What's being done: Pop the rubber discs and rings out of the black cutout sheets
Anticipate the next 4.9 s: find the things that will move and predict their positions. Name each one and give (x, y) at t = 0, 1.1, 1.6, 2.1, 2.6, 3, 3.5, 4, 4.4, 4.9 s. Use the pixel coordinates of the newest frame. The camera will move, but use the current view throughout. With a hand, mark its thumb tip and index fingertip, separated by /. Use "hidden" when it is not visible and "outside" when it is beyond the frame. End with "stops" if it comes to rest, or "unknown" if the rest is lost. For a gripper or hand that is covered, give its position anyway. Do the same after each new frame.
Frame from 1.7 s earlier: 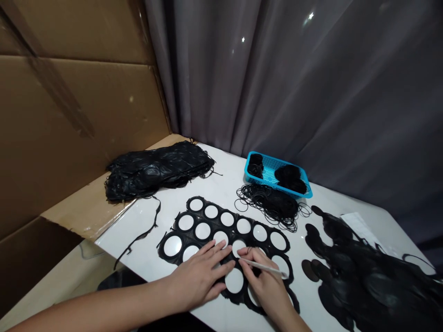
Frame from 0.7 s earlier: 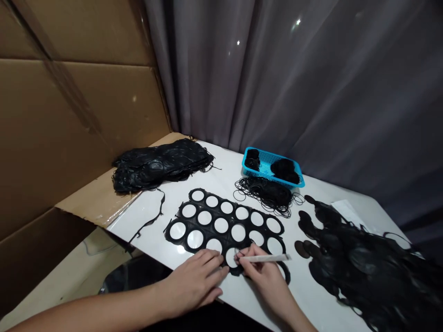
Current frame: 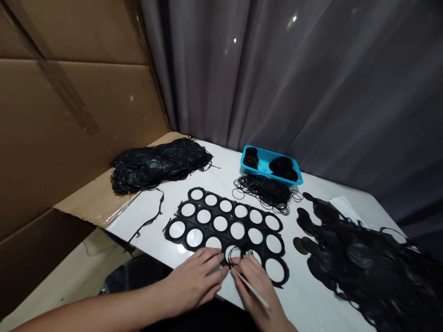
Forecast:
white pen-like tool: (251, 288) (258, 274) (277, 231) (273, 222) (256, 227) (250, 229) (235, 255) (219, 296) (256, 204) (244, 216)
bunch of black rubber rings: (236, 255) (236, 256) (270, 221) (252, 231) (236, 232) (235, 231) (218, 247) (215, 249) (240, 210) (227, 219)
left hand: (218, 283)/(230, 271) (217, 285)/(232, 272) (217, 288)/(231, 272) (215, 267)/(230, 260) (209, 251)/(220, 247) (215, 224)/(223, 228) (199, 277)/(210, 262) (199, 273)/(211, 264) (200, 271)/(212, 262) (210, 251)/(218, 235)
right hand: (237, 271)/(229, 273) (238, 265)/(237, 274) (272, 227)/(265, 227) (254, 221)/(259, 225) (237, 225)/(241, 229) (229, 234)/(239, 240) (218, 254)/(220, 264) (217, 262)/(210, 268) (240, 203)/(245, 211) (229, 215)/(234, 223)

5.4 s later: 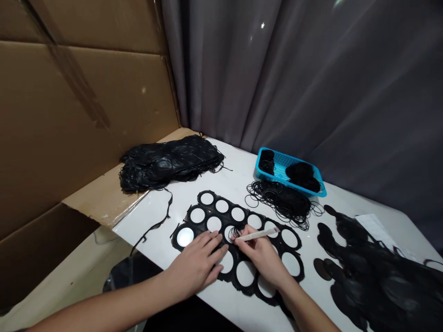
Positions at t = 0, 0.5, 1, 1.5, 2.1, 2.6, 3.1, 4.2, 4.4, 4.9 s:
white pen-like tool: (256, 234) (245, 255) (278, 198) (257, 218) (245, 229) (256, 189) (238, 208) (239, 210) (233, 220) (259, 178)
bunch of black rubber rings: (237, 235) (233, 236) (263, 203) (241, 215) (237, 212) (240, 196) (221, 207) (221, 208) (222, 208) (243, 183)
left hand: (221, 264)/(229, 249) (220, 264)/(229, 249) (222, 267)/(230, 249) (236, 249)/(236, 224) (235, 250)/(236, 225) (221, 234)/(221, 213) (219, 235)/(219, 215) stops
right hand: (237, 237)/(243, 244) (235, 248)/(232, 255) (262, 195)/(266, 203) (241, 218)/(246, 224) (247, 212)/(240, 213) (238, 194)/(243, 199) (223, 209)/(227, 215) (223, 210)/(227, 215) (223, 216)/(221, 221) (242, 179)/(248, 183)

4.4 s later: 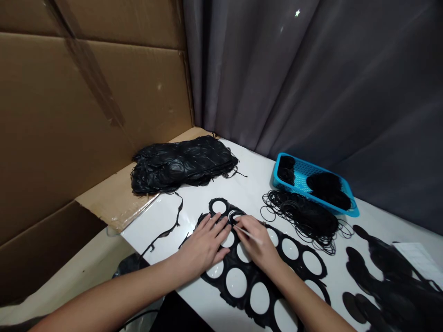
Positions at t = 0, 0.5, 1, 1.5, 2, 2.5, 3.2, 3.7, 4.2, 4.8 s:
white pen-like tool: (248, 234) (280, 189) (242, 205) (234, 214) (271, 186) (256, 243) (234, 280) (267, 203) (242, 208) (246, 214)
bunch of black rubber rings: (236, 219) (261, 192) (224, 209) (220, 209) (256, 188) (231, 236) (227, 239) (244, 207) (220, 216) (221, 224)
left hand: (231, 249)/(233, 228) (229, 249)/(232, 227) (217, 238)/(218, 219) (217, 238)/(217, 218) (216, 238)/(217, 219) (213, 268)/(223, 250) (210, 269)/(221, 252) (208, 263)/(215, 246) (199, 245)/(206, 229) (219, 225)/(224, 208)
right hand: (237, 229)/(234, 233) (260, 188)/(267, 193) (223, 209)/(231, 212) (219, 215)/(223, 220) (253, 185)/(257, 191) (232, 240)/(240, 248) (232, 251)/(223, 253) (244, 204)/(252, 210) (218, 214)/(228, 217) (221, 223)/(232, 225)

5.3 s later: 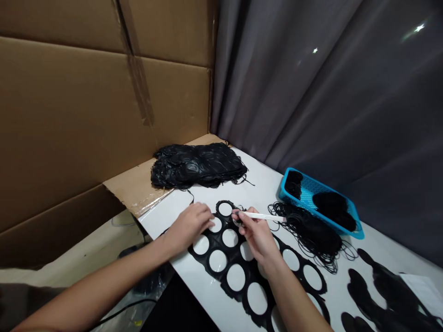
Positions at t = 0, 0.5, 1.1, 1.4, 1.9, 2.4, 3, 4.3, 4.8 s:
white pen-like tool: (263, 216) (231, 233) (269, 200) (242, 220) (237, 231) (258, 231) (235, 241) (210, 282) (261, 231)
bunch of black rubber rings: (239, 219) (215, 227) (252, 201) (222, 225) (215, 232) (233, 235) (216, 247) (203, 247) (244, 225)
left hand: (216, 224)/(217, 225) (208, 252)/(213, 239) (206, 250)/(211, 241) (195, 257)/(201, 253) (196, 260)/(202, 248) (215, 225)/(218, 214) (207, 224)/(207, 222) (186, 271)/(196, 261) (189, 271)/(198, 262)
right hand: (235, 213)/(243, 220) (215, 230)/(218, 237) (250, 197)/(253, 205) (219, 223)/(228, 229) (214, 231)/(223, 237) (235, 229)/(243, 235) (216, 246)/(226, 249) (201, 263)/(197, 272) (243, 225)/(248, 236)

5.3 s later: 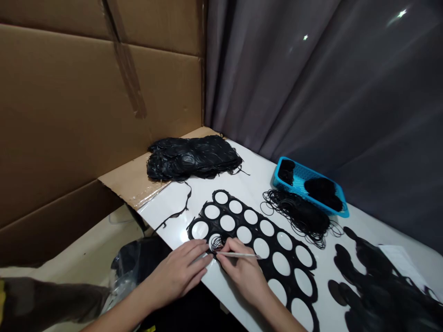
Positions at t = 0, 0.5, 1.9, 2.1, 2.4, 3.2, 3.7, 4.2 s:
white pen-like tool: (239, 255) (231, 276) (270, 280) (272, 287) outside (399, 243) (387, 236) (356, 248)
bunch of black rubber rings: (217, 244) (219, 246) (242, 259) (240, 275) (239, 307) (305, 222) (303, 226) (293, 220)
left hand: (205, 268)/(214, 259) (206, 267)/(215, 260) (221, 280)/(234, 273) (223, 296)/(246, 271) outside/(282, 299) (324, 215)/(320, 197) (321, 212)/(312, 197) (293, 197)/(302, 222)
right hand: (222, 253)/(226, 262) (221, 261)/(218, 271) (245, 268)/(250, 280) (242, 290)/(250, 296) outside (344, 232)/(350, 241) (342, 228)/(349, 237) (312, 227)/(312, 235)

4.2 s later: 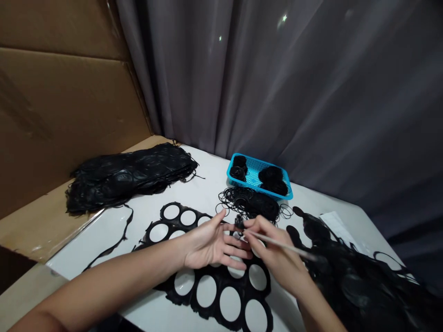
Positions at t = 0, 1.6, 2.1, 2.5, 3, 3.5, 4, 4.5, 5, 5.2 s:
white pen-like tool: (280, 244) (280, 178) (242, 175) (275, 208) (288, 250) (287, 251) (272, 272) (315, 261) (291, 295) (290, 295)
bunch of black rubber rings: (239, 224) (254, 186) (235, 172) (240, 171) stops
left hand: (229, 203)/(243, 226) (201, 200)/(206, 200) (195, 199)/(201, 201) (200, 206)/(205, 208) (248, 291)/(259, 260) (246, 289)/(257, 261) (245, 293)/(257, 262) (245, 314)/(259, 281) (241, 323)/(259, 292) (241, 324)/(259, 292)
right hand: (245, 233)/(247, 241) (255, 180)/(266, 185) (233, 173)/(236, 176) (251, 196)/(255, 205) (264, 247)/(266, 254) (266, 246)/(267, 256) (266, 255)/(256, 249) (285, 251)/(285, 259) (265, 284)/(272, 299) (264, 284)/(269, 298)

